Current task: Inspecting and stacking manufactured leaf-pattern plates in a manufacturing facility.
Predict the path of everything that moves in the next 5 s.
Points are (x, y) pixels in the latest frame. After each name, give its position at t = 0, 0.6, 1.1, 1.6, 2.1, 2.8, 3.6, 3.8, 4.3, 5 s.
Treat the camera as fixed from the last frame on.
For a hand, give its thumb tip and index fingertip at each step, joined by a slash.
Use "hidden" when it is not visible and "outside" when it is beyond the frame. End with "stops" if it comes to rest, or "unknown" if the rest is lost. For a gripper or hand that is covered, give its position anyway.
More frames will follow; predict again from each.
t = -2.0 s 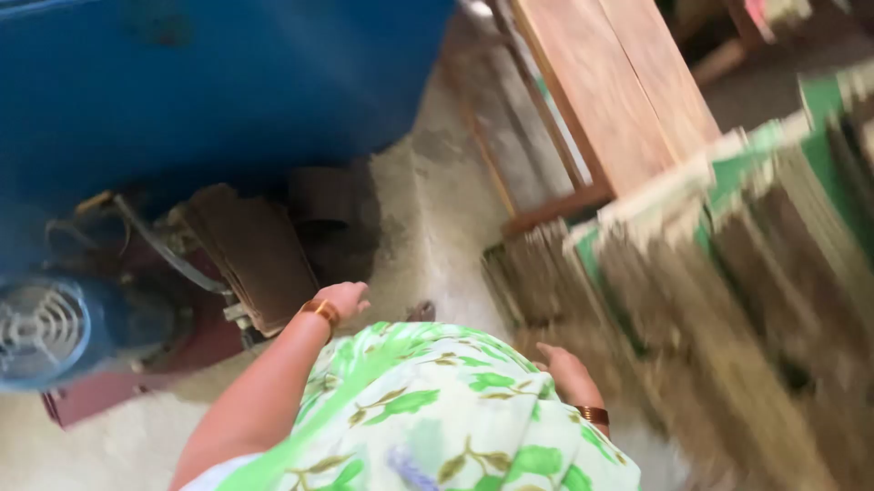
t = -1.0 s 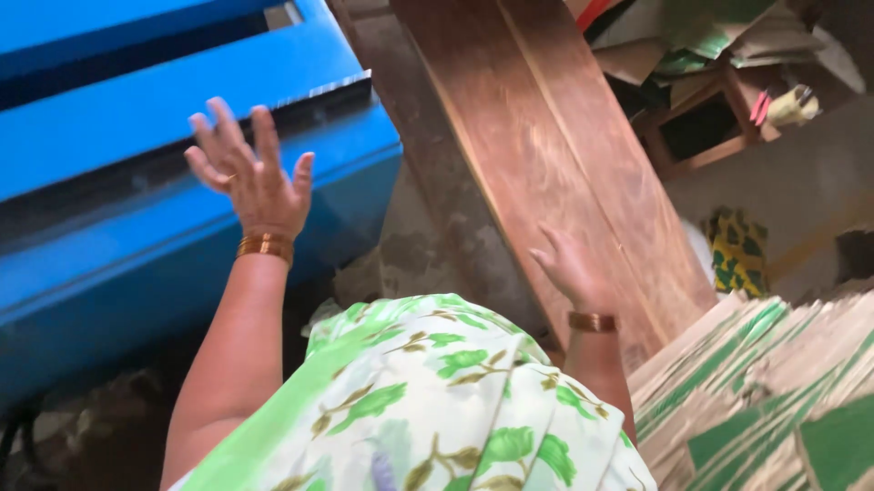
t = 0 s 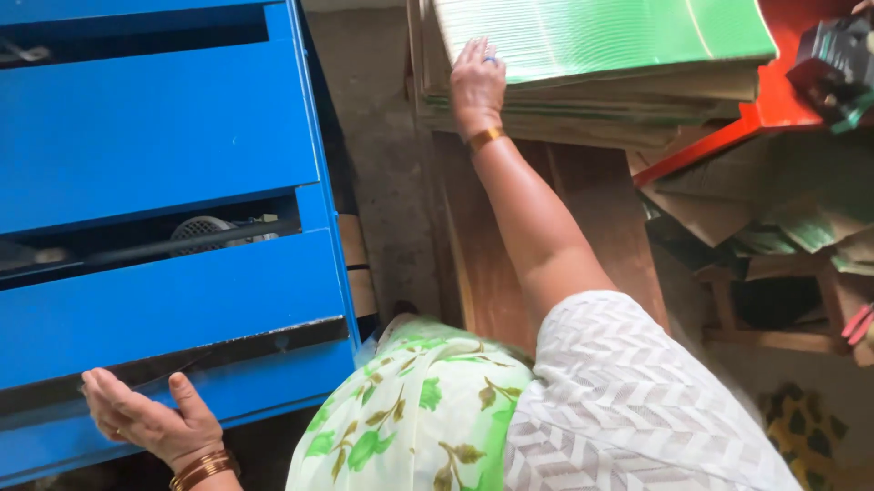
green leaf-pattern sheet: (601, 33) (323, 137) outside (134, 138) (164, 105) (164, 105) hidden hidden hidden hidden
green leaf-pattern sheet: hidden (535, 28) (535, 28) (535, 28) outside outside outside (364, 21) outside (10, 206)
left hand: (177, 373)/(99, 370) (215, 378)/(143, 328) (125, 377)/(95, 369) (162, 297)/(72, 322) (209, 293)/(172, 312) (355, 195)/(342, 168) (324, 160)/(334, 135) (325, 167)/(311, 144) (125, 365)/(54, 369) (146, 354)/(75, 359)
right hand: (469, 65)/(477, 36) (345, 261)/(304, 239) (295, 225)/(251, 211) (333, 146)/(300, 137) (448, 74)/outside (415, 140)/(399, 32) (401, 134)/(376, 119) (375, 219)/(340, 212) (446, 128)/(436, 57) (446, 65)/(453, 67)

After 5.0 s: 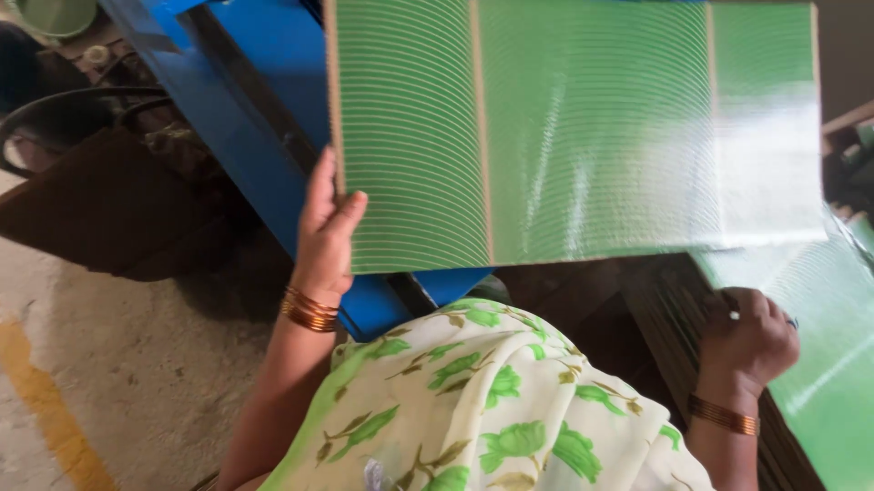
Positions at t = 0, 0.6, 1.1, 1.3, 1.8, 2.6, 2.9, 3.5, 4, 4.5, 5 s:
green leaf-pattern sheet: (574, 134) (400, 55) (477, 88) (446, 6) (446, 6) (446, 6) (446, 6) (446, 6) (446, 6) hidden hidden
green leaf-pattern sheet: (817, 355) (860, 302) (868, 228) outside (588, 183) (543, 150) (557, 146) (569, 142) (573, 148) (567, 143) (536, 105)
left hand: (361, 197)/(334, 148) (280, 139)/(236, 119) (349, 184)/(336, 160) (398, 175)/(380, 157) (465, 245)/(447, 174) (377, 211)/(372, 186) (383, 211)/(385, 192) (389, 215)/(385, 186) (404, 243)/(382, 188) (399, 234)/(372, 181) (353, 192)/(306, 141)
right hand: (719, 302)/(724, 311) (734, 292)/(734, 270) (804, 311)/(800, 261) (726, 282)/(743, 235) (552, 293)/(542, 257) (733, 294)/(736, 288) (736, 298)/(760, 291) (724, 303)/(759, 288) (720, 300)/(757, 285) (720, 295)/(756, 280) (721, 295)/(759, 274)

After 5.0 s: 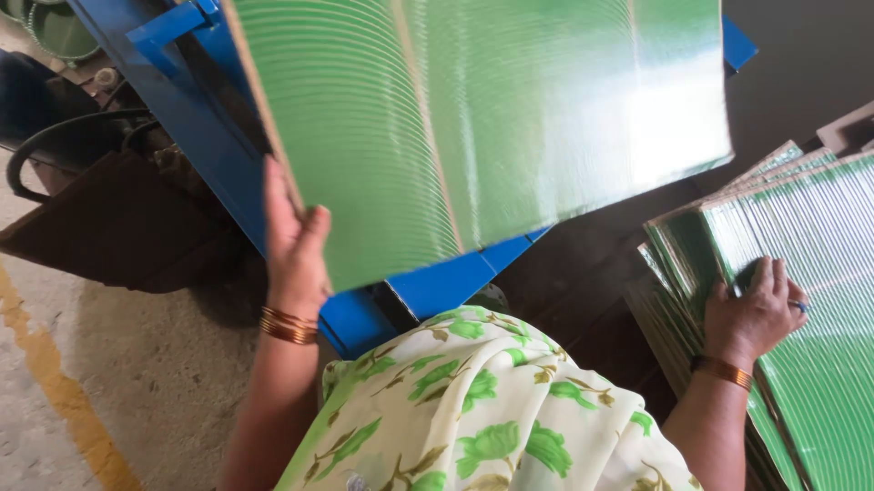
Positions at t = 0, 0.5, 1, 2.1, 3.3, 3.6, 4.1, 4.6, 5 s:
green leaf-pattern sheet: (492, 116) (345, 55) (409, 88) hidden (258, 75) (258, 75) (258, 75) hidden hidden
green leaf-pattern sheet: (813, 321) (813, 321) (848, 349) (438, 125) (495, 147) (491, 154) (496, 151) (496, 145) (508, 128)
green leaf-pattern sheet: hidden hidden hidden outside (818, 274) (795, 272) (804, 291) (821, 331) (821, 331)
left hand: (322, 207)/(275, 158) (255, 134)/(218, 111) (326, 163)/(274, 130) (360, 232)/(361, 208) (384, 240)/(392, 223) (384, 244)/(390, 224) (386, 248)/(390, 220) (379, 258)/(370, 207) (342, 226)/(302, 162)
right hand: (721, 293)/(760, 271) (719, 283)/(764, 261) (754, 281)/(769, 260) (665, 283)/(723, 253) (734, 313)/(773, 321) (731, 306)/(774, 300) (742, 296)/(757, 283) (748, 297)/(760, 277) (743, 295)/(761, 271)

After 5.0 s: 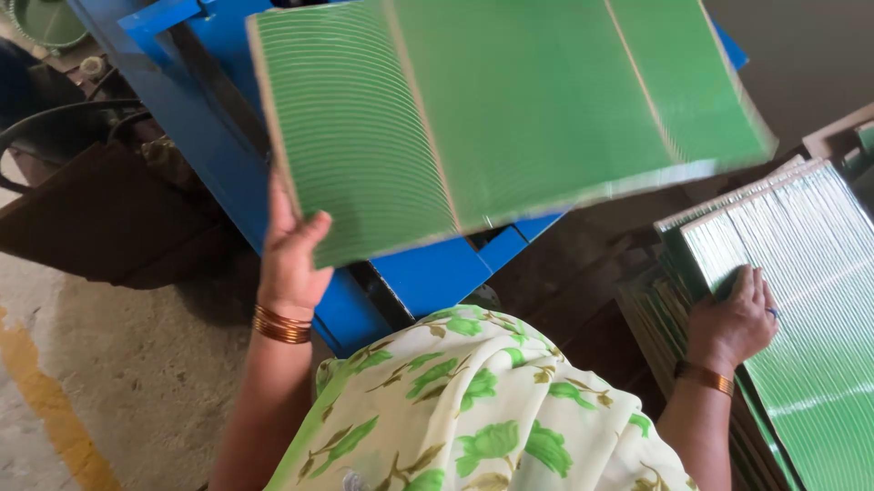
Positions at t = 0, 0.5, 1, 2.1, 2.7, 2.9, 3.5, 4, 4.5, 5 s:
green leaf-pattern sheet: (498, 116) (321, 53) (372, 76) hidden hidden hidden (291, 25) (291, 25) hidden hidden
green leaf-pattern sheet: (799, 327) (799, 327) (799, 327) (478, 147) (417, 134) (399, 122) (590, 166) (582, 165) (576, 170) (568, 184)
green leaf-pattern sheet: hidden hidden hidden (847, 383) outside (816, 323) (818, 349) stops
left hand: (329, 216)/(289, 149) (248, 137)/(219, 93) (295, 165)/(235, 135) (363, 220)/(362, 193) (365, 243)/(358, 257) (369, 237)/(360, 205) (393, 253)/(402, 235) (390, 251)/(399, 233) (389, 251)/(399, 232) (388, 238)/(369, 171)
right hand: (726, 294)/(743, 271) (728, 286)/(741, 270) (728, 288)/(744, 268) (679, 285)/(771, 256) (796, 317)/(793, 298) (755, 313)/(773, 319) (748, 315)/(775, 297) stops

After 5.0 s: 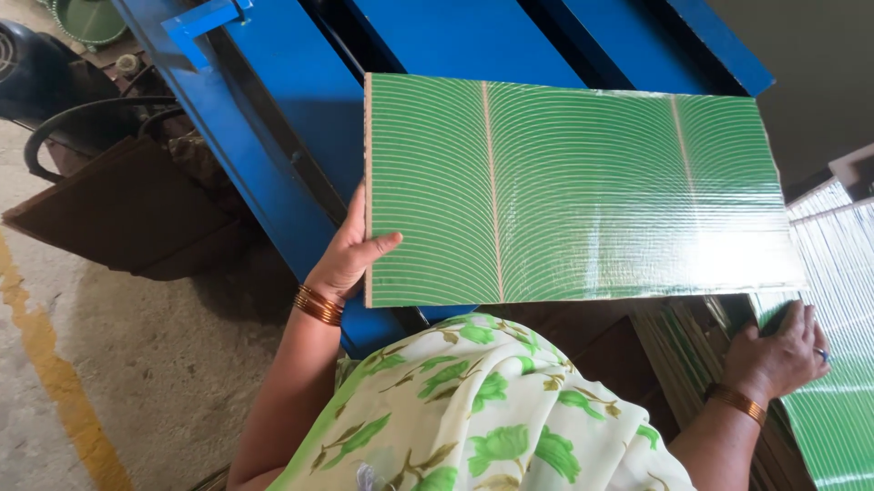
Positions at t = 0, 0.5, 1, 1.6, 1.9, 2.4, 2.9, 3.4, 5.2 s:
green leaf-pattern sheet: (580, 194) (558, 131) (384, 62) (445, 105) (426, 123) (426, 123) (426, 123) (426, 123) hidden
green leaf-pattern sheet: (836, 368) (836, 368) (836, 368) (858, 379) (738, 275) (536, 180) (418, 153) (528, 140) (549, 152)
green leaf-pattern sheet: hidden hidden hidden hidden hidden outside (814, 313) (788, 358) (785, 339)
left hand: (401, 239)/(385, 173) (369, 189)/(331, 122) (308, 125)/(270, 85) (351, 178)/(327, 153) (462, 210)/(483, 207) (405, 240)/(405, 214) (325, 270)/(317, 238) (393, 237)/(398, 221) (392, 239)/(383, 186)
right hand: (753, 332)/(790, 313) (750, 330)/(784, 312) (754, 328)/(794, 300) (780, 317)/(788, 301) (620, 301)/(626, 251) (698, 320)/(794, 281) (649, 195)/(680, 166) (871, 375)/outside (863, 401)/(867, 394)

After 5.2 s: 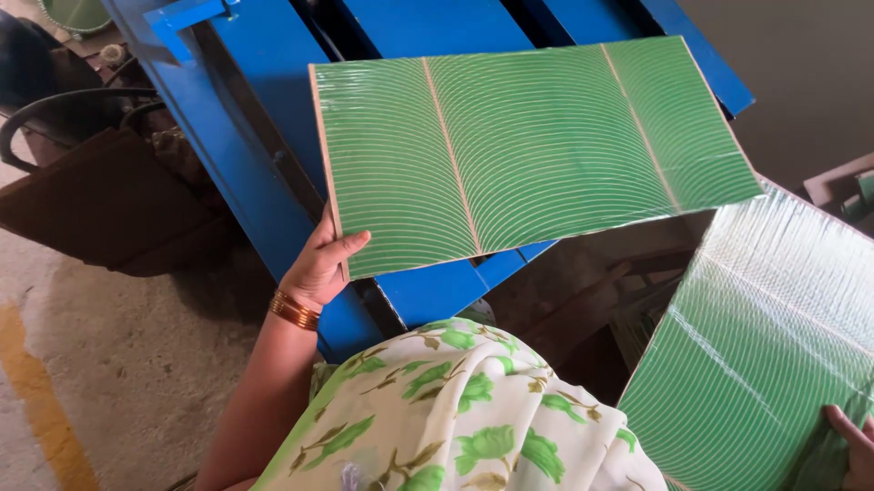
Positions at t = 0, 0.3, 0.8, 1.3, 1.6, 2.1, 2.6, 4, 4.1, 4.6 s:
green leaf-pattern sheet: (526, 153) (504, 110) (394, 55) (418, 88) (278, 20) (278, 20) (278, 20) (278, 20) (278, 20) hidden
green leaf-pattern sheet: (758, 348) (763, 349) (780, 355) outside (819, 184) (659, 160) (487, 140) (505, 137) (504, 142) (505, 161)
left hand: (366, 235)/(359, 182) (337, 197)/(312, 136) (315, 118)/(267, 89) (349, 162)/(305, 124) (431, 224)/(414, 177) (441, 241)/(441, 204) (371, 236)/(365, 198) (372, 240)/(372, 210) (373, 240)/(373, 213) (370, 251)/(334, 196)
right hand: (830, 410)/(834, 404) (838, 407)/(837, 406) outside outside outside (783, 255)/(812, 223) (722, 311)/(781, 317) (670, 314)/(748, 289) (673, 317)/(748, 290) (675, 320)/(747, 290)

